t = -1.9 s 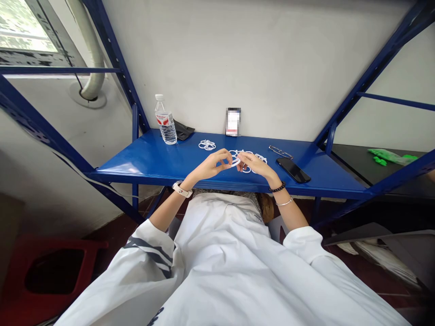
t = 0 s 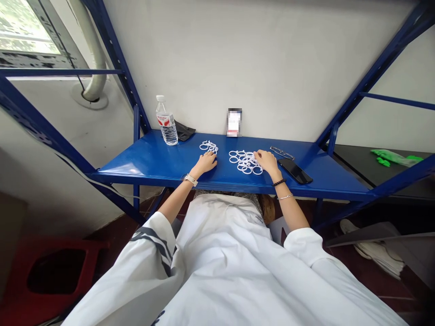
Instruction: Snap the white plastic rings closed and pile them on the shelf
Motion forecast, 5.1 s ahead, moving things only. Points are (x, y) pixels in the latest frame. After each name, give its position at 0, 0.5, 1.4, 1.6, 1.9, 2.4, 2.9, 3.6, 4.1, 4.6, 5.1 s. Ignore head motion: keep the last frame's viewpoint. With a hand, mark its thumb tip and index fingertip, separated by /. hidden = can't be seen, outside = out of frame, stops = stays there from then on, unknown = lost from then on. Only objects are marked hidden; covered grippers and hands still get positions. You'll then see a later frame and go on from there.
white plastic ring: (213, 151) (223, 160) (229, 160) (228, 159) (227, 161) (243, 155) (254, 155) hidden hidden hidden hidden
white plastic ring: hidden hidden hidden hidden hidden hidden (216, 161) (226, 161) (230, 163) (228, 165) (237, 158)
left hand: (216, 161)/(218, 158) (222, 163)/(222, 163) (237, 161)/(235, 157) (236, 159)/(234, 157) (233, 161)/(231, 160) (228, 159)/(225, 149) (214, 163)/(216, 164) (233, 161)/(228, 160) (229, 159)/(224, 168) (224, 162)/(221, 168) (226, 156)/(225, 165)
right hand: (255, 152)/(256, 160) (239, 156)/(239, 160) (235, 155)/(237, 163) (235, 155)/(236, 163) (233, 158)/(235, 164) (240, 150)/(242, 158) (253, 151)/(252, 157) (232, 159)/(234, 169) (232, 161)/(235, 172) (230, 163)/(231, 174) (235, 157)/(236, 161)

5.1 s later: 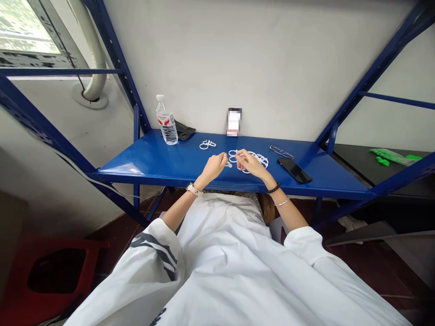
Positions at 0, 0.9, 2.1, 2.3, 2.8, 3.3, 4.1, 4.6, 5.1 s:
white plastic ring: (237, 158) (248, 156) hidden hidden hidden hidden hidden hidden hidden
white plastic ring: (204, 146) (206, 147) (225, 168) (225, 164) (226, 162) (231, 163) (253, 154) hidden hidden
white plastic ring: (211, 144) (213, 147) hidden hidden hidden hidden (216, 159) (226, 150) (235, 154)
left hand: (225, 156)/(225, 165) (208, 153)/(212, 148) (224, 163)/(225, 164) (234, 167)/(231, 158) (235, 159)/(228, 163) (229, 162)/(227, 166) (215, 163)/(215, 161) (225, 158)/(225, 160) (234, 163)/(237, 156)
right hand: (235, 157)/(236, 161) (249, 156)/(247, 158) (228, 163)/(228, 162) (230, 161)/(232, 162) (233, 156)/(234, 161) (234, 158)/(237, 165) (252, 152)/(253, 155) (241, 149)/(241, 160) (239, 150)/(241, 162)

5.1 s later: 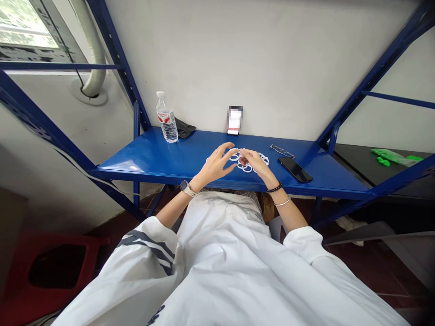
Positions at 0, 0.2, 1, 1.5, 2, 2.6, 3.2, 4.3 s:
white plastic ring: (235, 151) (231, 155) (229, 160) (246, 154) (245, 157) hidden hidden hidden
white plastic ring: hidden (210, 160) (210, 160) (210, 160) (220, 160) (233, 159) (227, 162) (224, 161)
left hand: (235, 161)/(237, 154) (235, 156)/(235, 152) (237, 160)/(231, 164) (223, 162)/(218, 154) (220, 162)/(219, 164) (235, 161)/(232, 162) (232, 158)/(231, 166) (232, 157)/(227, 165)

